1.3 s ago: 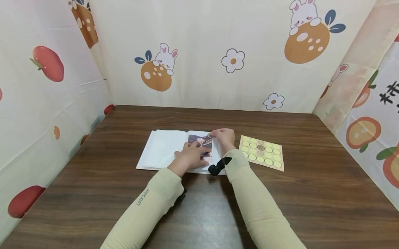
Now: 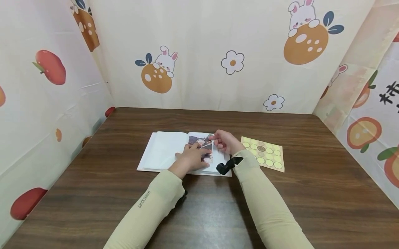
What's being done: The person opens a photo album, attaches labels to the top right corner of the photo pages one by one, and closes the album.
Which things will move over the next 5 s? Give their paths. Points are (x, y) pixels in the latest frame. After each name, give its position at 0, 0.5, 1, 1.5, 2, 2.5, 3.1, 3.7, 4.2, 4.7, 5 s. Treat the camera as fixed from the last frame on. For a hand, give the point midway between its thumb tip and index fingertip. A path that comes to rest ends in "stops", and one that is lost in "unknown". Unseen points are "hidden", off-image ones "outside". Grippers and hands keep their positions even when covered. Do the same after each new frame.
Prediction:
left hand: (211, 159) (210, 159) (211, 158) (213, 157) (212, 156) (208, 156) (191, 142) (164, 142) (154, 148) (157, 157) (158, 149)
right hand: (213, 138) (212, 135) (217, 131) (220, 135) (220, 141) (220, 141) (220, 142) (220, 142) (220, 142) (220, 142) (223, 139)

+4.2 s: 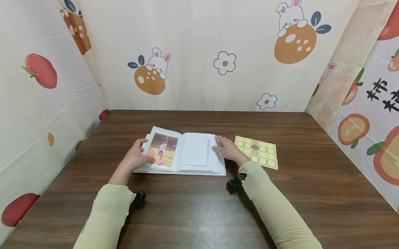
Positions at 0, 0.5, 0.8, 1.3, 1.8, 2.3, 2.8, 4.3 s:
left hand: (148, 149) (151, 158) (152, 151) (165, 143) (179, 139) (192, 137) (199, 137) (219, 137)
right hand: (214, 142) (214, 142) (217, 139) (224, 134) (231, 133) (235, 134) (240, 134) (252, 135)

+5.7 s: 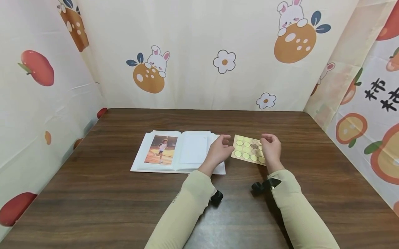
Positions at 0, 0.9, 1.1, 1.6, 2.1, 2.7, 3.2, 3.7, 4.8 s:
yellow sticker sheet: (252, 150) (253, 150) (253, 150) (251, 149) (249, 144) (244, 134) (233, 127) (233, 130) (234, 130)
left hand: (232, 142) (239, 145) (239, 146) (241, 145) (249, 144) (252, 141) (240, 132) stops
right hand: (264, 138) (269, 140) (268, 140) (268, 140) (262, 138) (253, 131) (244, 130) stops

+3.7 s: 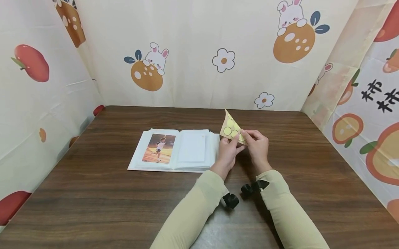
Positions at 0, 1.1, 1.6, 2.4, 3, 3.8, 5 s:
yellow sticker sheet: (232, 129) (232, 130) (232, 130) (228, 129) (231, 130) (234, 132) (252, 160)
left hand: (239, 133) (239, 133) (239, 132) (235, 131) (235, 131) (230, 135) (236, 143)

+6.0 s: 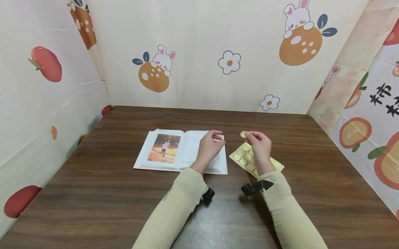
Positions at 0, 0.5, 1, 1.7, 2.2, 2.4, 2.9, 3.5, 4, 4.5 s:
round label sticker: (243, 134) (236, 133) (229, 132) (222, 130) (219, 129) (215, 129) (211, 127) (200, 125) (193, 125) (185, 126)
left hand: (223, 137) (207, 137) (196, 138) (184, 146) (184, 150) stops
right hand: (247, 132) (240, 131) (233, 131) (226, 128) (222, 128) (218, 128) (214, 126) (201, 124) (195, 124) (187, 125)

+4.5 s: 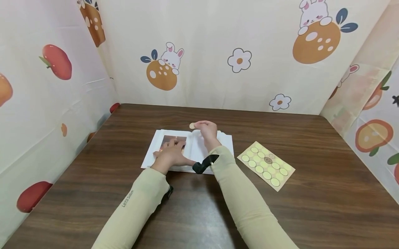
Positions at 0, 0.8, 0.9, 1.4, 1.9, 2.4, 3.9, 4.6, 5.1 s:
round label sticker: (193, 126) (186, 131) (186, 131) (185, 134) (185, 137) (186, 137) hidden hidden (185, 137)
left hand: (191, 153) (188, 152) (188, 153) (185, 156) (183, 157) stops
right hand: (194, 124) (188, 129) (188, 130) (186, 132) (186, 134) (186, 136) (181, 138) (189, 127) (199, 122)

